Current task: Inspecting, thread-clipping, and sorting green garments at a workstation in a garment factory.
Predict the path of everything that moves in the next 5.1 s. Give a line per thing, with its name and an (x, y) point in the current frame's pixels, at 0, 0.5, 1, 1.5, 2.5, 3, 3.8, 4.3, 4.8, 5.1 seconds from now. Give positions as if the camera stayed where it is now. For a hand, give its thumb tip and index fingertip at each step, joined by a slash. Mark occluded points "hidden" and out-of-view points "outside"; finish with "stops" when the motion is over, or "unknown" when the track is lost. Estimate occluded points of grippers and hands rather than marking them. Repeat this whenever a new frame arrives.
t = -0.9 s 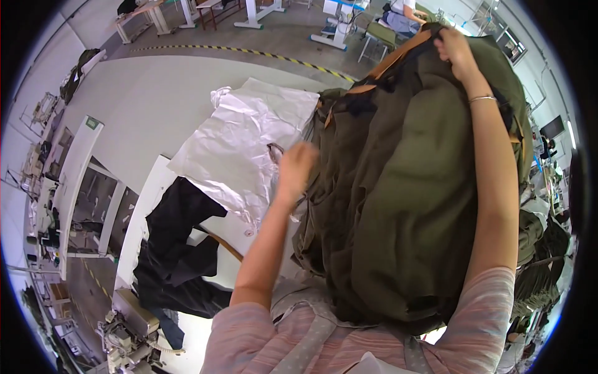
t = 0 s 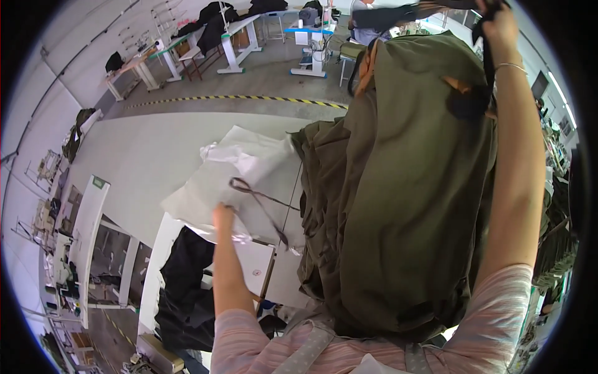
crumpled white paper sheet: (234, 182) (133, 73) outside (410, 165) (412, 204) stops
black and orange fabric strips: (477, 23) (551, 137) (566, 213) (564, 167) (444, 56) (419, 43) (499, 48) (463, 1) outside (436, 72)
thin brown fabric tie: (254, 194) (254, 194) (254, 194) (254, 194) (254, 194) (215, 233) (290, 82) (473, 66) (452, 60) (436, 57)
left hand: (228, 207)/(227, 207) (104, 93)/(104, 90) unknown

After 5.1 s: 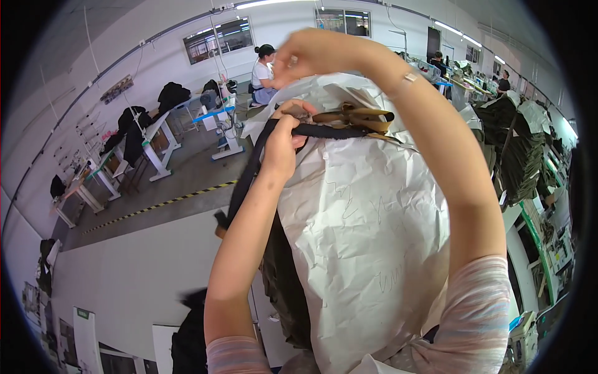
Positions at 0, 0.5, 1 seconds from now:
black and orange fabric strips: (294, 131) (313, 132) (316, 155)
thin brown fabric tie: (297, 112) (323, 104) (306, 161)
left hand: (296, 117)/(310, 110) (301, 115)/(319, 121) (298, 145)/(298, 166)
right hand: (280, 88)/(285, 82) (325, 75)/(325, 67) (338, 128)/(325, 117)

